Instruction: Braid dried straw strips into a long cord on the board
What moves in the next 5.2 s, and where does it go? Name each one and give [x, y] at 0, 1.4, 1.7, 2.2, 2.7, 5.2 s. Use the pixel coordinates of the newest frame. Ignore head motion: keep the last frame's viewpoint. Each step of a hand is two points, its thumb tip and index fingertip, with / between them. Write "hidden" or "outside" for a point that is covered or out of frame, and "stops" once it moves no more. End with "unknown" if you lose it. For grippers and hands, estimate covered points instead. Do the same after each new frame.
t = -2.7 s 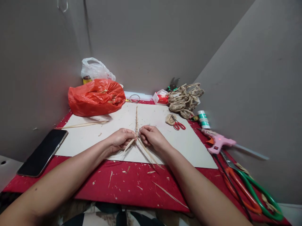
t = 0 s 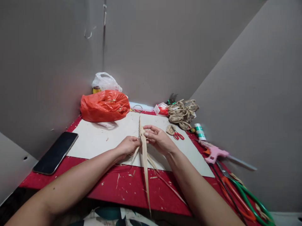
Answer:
braided straw cord: [140, 124] [138, 128] [139, 127] [140, 128] [139, 128] [134, 129]
dried straw strip: [144, 157] [147, 180] [148, 181] [154, 183] [153, 181] [195, 170]
left hand: [146, 143]/[140, 147] [138, 136]/[137, 142] [138, 136]/[138, 141] [139, 137]/[139, 143] [138, 137]/[137, 142] [134, 137]/[134, 141]
right hand: [145, 134]/[144, 130] [139, 150]/[141, 147] [139, 150]/[140, 154] [142, 151]/[144, 154] [141, 154]/[143, 157] unknown

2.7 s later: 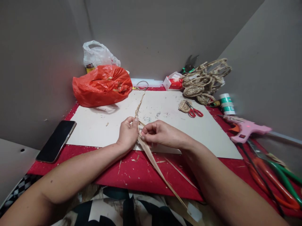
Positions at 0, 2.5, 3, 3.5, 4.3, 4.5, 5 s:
braided straw cord: [139, 109] [134, 110] [135, 110] [139, 111] [143, 111] [143, 110] [146, 109]
dried straw strip: [157, 168] [215, 157] [159, 182] [188, 137] [161, 163] [159, 158] [164, 155]
left hand: [139, 119]/[138, 125] [134, 120]/[135, 125] [136, 120]/[135, 125] [141, 124]/[139, 128] [145, 125]/[143, 129] [147, 125]/[143, 130] [148, 124]/[147, 130]

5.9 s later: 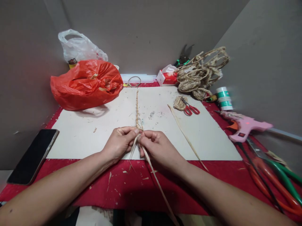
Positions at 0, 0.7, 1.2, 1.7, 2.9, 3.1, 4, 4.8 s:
dried straw strip: [155, 176] [129, 173] [117, 173] [113, 176] [118, 175] [124, 174] [138, 184] [137, 181]
left hand: [141, 130]/[142, 136] [139, 129]/[138, 135] [140, 130]/[137, 139] [135, 135]/[138, 142] [131, 129]/[133, 129] [138, 133]/[141, 138] [143, 132]/[141, 139] [142, 134]/[141, 140]
right hand: [135, 135]/[141, 148] [140, 129]/[133, 121] [136, 129]/[143, 141] [136, 132]/[138, 141] [137, 133]/[139, 140] [138, 132]/[141, 140] [142, 136]/[147, 145] [141, 136]/[147, 145]

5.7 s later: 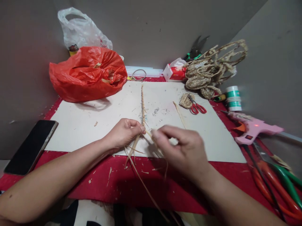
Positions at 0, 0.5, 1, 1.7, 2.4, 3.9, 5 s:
dried straw strip: [141, 180] [131, 175] [109, 180] [142, 175] [155, 173] [152, 177] hidden
dried straw strip: [181, 117] [181, 117] [181, 117] [181, 117] [181, 117] [179, 108] [135, 183]
left hand: [148, 129]/[145, 136] [146, 130]/[147, 138] [141, 137]/[143, 142] [141, 129]/[144, 129] [145, 132]/[144, 139] [148, 133]/[142, 139] [143, 129]/[140, 136]
right hand: [150, 134]/[155, 146] [142, 130]/[150, 142] [141, 132]/[151, 143] [141, 132]/[141, 138] [146, 135]/[152, 144] [177, 109]/[181, 113] [135, 157]/[144, 165]

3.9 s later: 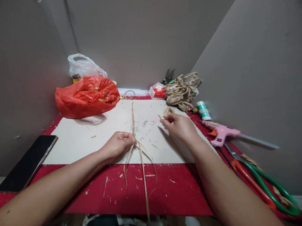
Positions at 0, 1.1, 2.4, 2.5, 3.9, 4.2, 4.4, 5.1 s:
dried straw strip: [162, 119] [129, 183] [121, 193] [122, 194] [133, 184] [140, 178] [149, 172] [137, 161]
left hand: [138, 140]/[134, 145] [134, 137]/[132, 144] [134, 137]/[133, 143] [134, 137]/[133, 142] [135, 138]/[134, 143] [132, 137]/[131, 142] stops
right hand: [161, 120]/[165, 123] [128, 162]/[137, 169] [129, 152]/[134, 152] [129, 152]/[134, 153] [135, 152]/[139, 152] [145, 134]/[148, 136] [163, 127]/[164, 129] [135, 162]/[134, 163]

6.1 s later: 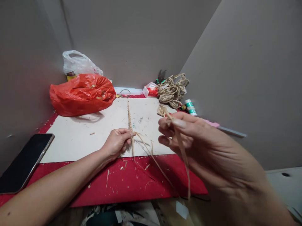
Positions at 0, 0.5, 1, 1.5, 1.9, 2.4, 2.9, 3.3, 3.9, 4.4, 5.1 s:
dried straw strip: [183, 151] [139, 165] [138, 167] [136, 175] [136, 177] [131, 171] [126, 171] [124, 171] [125, 170] [127, 175] [110, 172]
left hand: [136, 133]/[134, 137] [135, 133]/[133, 138] [134, 135]/[132, 139] [132, 137]/[131, 139] [134, 134]/[130, 142] [134, 134]/[131, 140] [134, 136]/[130, 141] [132, 137]/[131, 141] [128, 137]/[128, 144] [130, 141]/[134, 142] [132, 137]/[134, 140]
right hand: [166, 125]/[166, 126] [134, 137]/[140, 144] [132, 139]/[139, 147] [130, 138]/[135, 145] [132, 138]/[137, 145] [133, 133]/[133, 139] [131, 134]/[138, 141] [130, 135]/[138, 142] [129, 135]/[135, 142] [128, 137]/[137, 143] [131, 137]/[134, 140]

